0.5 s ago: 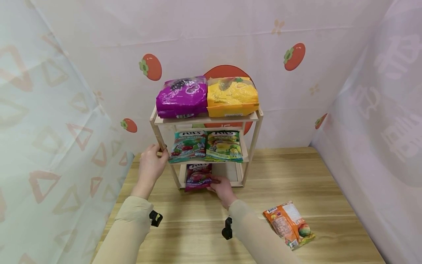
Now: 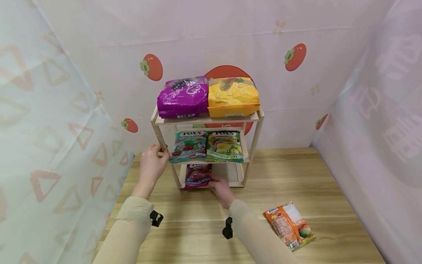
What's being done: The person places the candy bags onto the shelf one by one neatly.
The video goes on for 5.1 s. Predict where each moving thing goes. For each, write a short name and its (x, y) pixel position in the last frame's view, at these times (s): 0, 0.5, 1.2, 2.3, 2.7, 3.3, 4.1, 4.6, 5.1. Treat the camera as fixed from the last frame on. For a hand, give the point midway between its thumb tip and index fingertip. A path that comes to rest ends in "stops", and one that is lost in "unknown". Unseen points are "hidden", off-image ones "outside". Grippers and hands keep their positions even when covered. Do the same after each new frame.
right hand: (206, 180) (207, 181) (210, 186) (222, 185) (230, 185) (239, 185) (254, 188) (262, 190) (270, 193)

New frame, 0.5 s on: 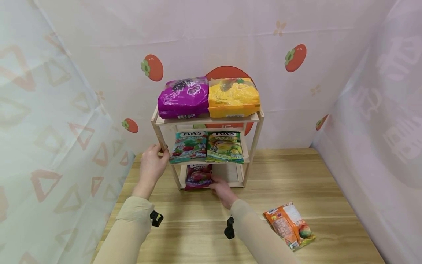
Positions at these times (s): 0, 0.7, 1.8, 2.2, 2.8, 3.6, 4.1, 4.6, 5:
right hand: (207, 182) (210, 186) (222, 186) (230, 185) (239, 185) (254, 189) (262, 191) (270, 194) (274, 195)

